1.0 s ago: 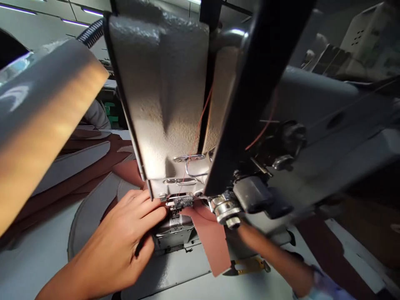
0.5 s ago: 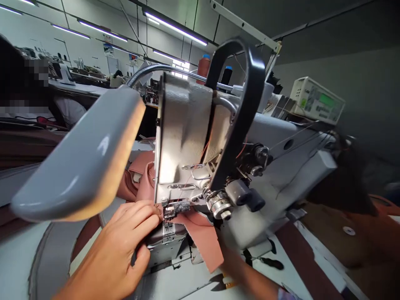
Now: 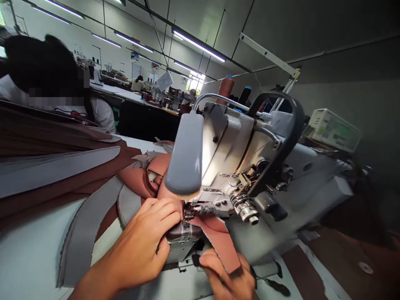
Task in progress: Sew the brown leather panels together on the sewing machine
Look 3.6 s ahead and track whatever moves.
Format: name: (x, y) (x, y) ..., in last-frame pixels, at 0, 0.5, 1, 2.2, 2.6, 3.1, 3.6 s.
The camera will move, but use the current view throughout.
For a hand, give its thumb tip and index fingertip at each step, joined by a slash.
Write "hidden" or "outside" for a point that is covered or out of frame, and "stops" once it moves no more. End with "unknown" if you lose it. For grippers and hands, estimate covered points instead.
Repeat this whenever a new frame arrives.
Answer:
brown leather panel: (203, 223) (181, 210) (176, 209) (176, 204) (174, 207) (175, 195) (167, 196)
left hand: (161, 238)/(182, 228) (161, 239)/(182, 229) (160, 236)/(178, 228) (161, 238)/(176, 230) (158, 246)/(176, 229) (151, 228)/(169, 206) (179, 247)/(179, 212)
right hand: (211, 257)/(201, 256) (192, 237)/(186, 231) (190, 237)/(185, 229) (204, 235)/(200, 222) (202, 235)/(196, 220) (205, 222)/(196, 217) (188, 238)/(192, 211)

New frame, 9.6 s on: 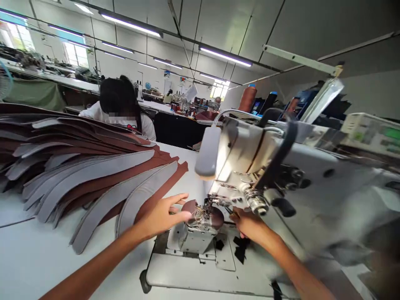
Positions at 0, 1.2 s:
yellow thread snips: (234, 214) outside
left hand: (187, 214)/(188, 195) (192, 217)/(199, 222)
right hand: (230, 215)/(234, 220) (229, 245)/(229, 253)

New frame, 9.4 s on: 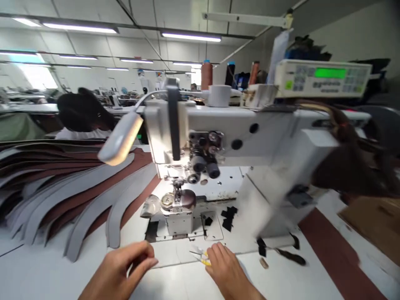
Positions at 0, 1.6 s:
right hand: (213, 257)/(209, 258) (207, 260)/(200, 238)

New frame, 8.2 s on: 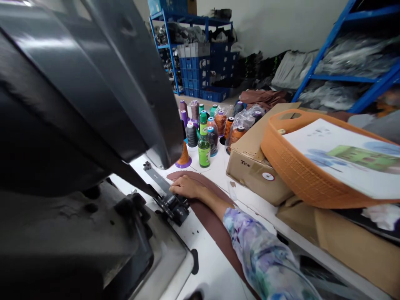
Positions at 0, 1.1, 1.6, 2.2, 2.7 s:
small metal bobbin: hidden hidden hidden (216, 204) (181, 189)
bobbin wound with brown thread: hidden (207, 229) hidden hidden (221, 233)
right hand: (171, 190)/(181, 193) (191, 251)/(206, 230) (195, 264)/(208, 235) (208, 215)/(202, 199) (180, 189)/(175, 185)

